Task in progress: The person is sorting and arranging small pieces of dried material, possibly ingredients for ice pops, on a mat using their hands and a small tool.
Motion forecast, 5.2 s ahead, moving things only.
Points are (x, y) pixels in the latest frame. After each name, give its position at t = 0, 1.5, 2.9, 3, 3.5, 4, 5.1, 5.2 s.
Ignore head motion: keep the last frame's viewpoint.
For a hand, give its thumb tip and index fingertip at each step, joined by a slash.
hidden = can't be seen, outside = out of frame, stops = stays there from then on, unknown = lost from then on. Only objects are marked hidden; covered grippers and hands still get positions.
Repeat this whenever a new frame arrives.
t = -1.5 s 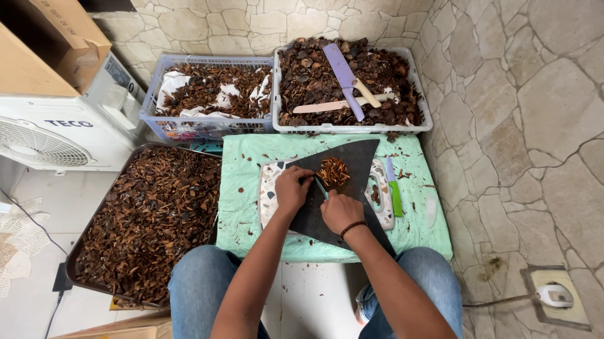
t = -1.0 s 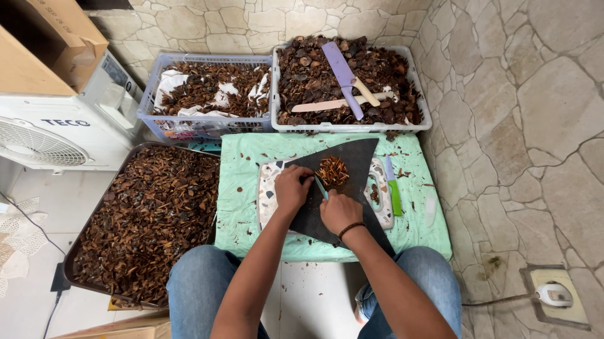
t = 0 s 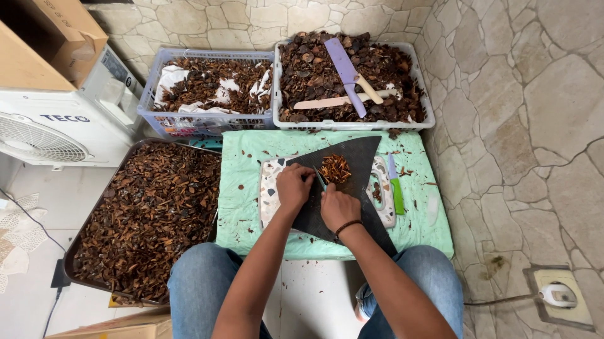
small light blue knife: (322, 184) (323, 180) (326, 183) (325, 183) (325, 182) (329, 189) (362, 183) (361, 182)
left hand: (313, 176)/(311, 172) (314, 177)/(305, 166) (316, 175)/(300, 161) (316, 175)/(301, 161) (315, 175)/(304, 165) (316, 174)/(310, 170) (250, 151)/(246, 139) (213, 154)/(204, 140)
right hand: (324, 192)/(331, 197) (330, 193)/(338, 194) (336, 200)/(339, 197) (335, 199)/(338, 196) (338, 202)/(341, 192) (332, 197)/(338, 201) (358, 182)/(366, 174) (358, 181)/(366, 172)

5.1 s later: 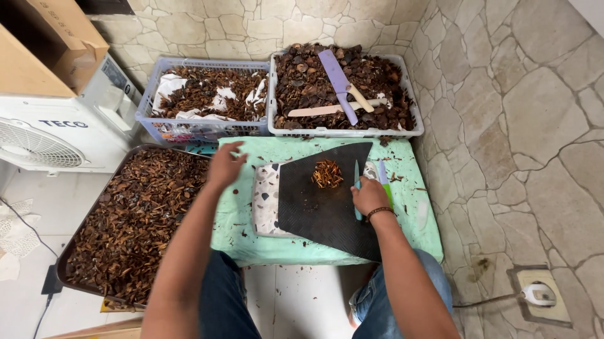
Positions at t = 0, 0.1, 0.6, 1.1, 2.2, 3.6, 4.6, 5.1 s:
small light blue knife: (358, 188) (357, 187) (355, 188) (354, 190) (353, 189) (354, 188) (332, 191) (327, 192)
small dark dried piece: hidden hidden hidden hidden hidden hidden (242, 160) (304, 179)
left hand: (247, 157)/(243, 145) (211, 159)/(202, 146) (136, 222)/(129, 216) (127, 217)/(123, 214) (173, 209)/(171, 193) (163, 206)/(164, 198) (239, 161)/(238, 153) (302, 182)/(302, 177)
right hand: (353, 188)/(361, 180) (354, 187)/(362, 178) (356, 180)/(356, 187) (360, 180)/(364, 174) (347, 189)/(358, 179) (353, 197)/(359, 177) (334, 205)/(336, 190) (329, 203)/(331, 189)

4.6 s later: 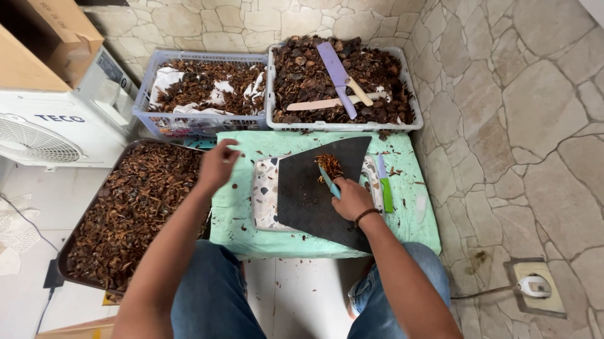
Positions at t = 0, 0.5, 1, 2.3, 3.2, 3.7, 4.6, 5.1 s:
small light blue knife: (331, 185) (327, 186) (322, 189) (315, 177) (313, 179) (316, 184) (313, 179) (320, 180)
small dark dried piece: (242, 154) (303, 173) (299, 173) (306, 173) stops
left hand: (238, 155)/(237, 147) (301, 176)/(302, 171) (297, 174)/(298, 167) (304, 174)/(301, 170) stops
right hand: (334, 199)/(336, 183) (329, 197)/(331, 182) (324, 200)/(327, 186) (318, 186)/(324, 187) (319, 191)/(324, 183) (324, 199)/(329, 197) (320, 194)/(323, 188) (324, 187)/(329, 192)

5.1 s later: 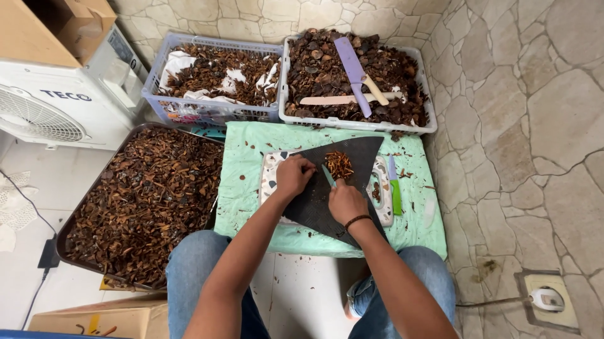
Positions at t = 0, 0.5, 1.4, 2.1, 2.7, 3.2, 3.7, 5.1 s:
right hand: (334, 187)/(338, 192) (329, 185)/(334, 183) (328, 192)/(332, 185) (330, 191)/(336, 195) (335, 190)/(338, 197) (331, 190)/(338, 195) (326, 193)/(333, 195) (333, 200)/(338, 202)

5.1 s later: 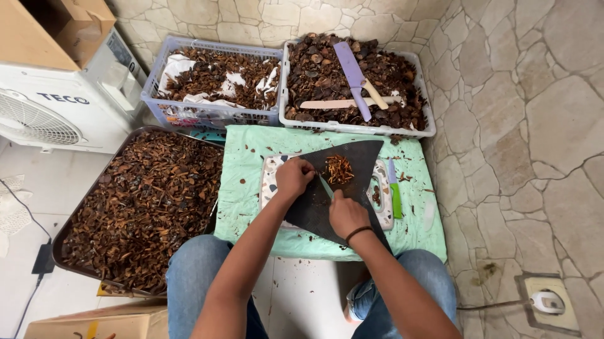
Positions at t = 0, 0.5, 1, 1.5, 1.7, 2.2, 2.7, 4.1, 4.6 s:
right hand: (334, 202)/(339, 204) (329, 196)/(335, 199) (327, 191)/(333, 195) (327, 188)/(333, 191) (329, 191)/(334, 192) (330, 199)/(335, 200) (327, 195)/(334, 196) stops

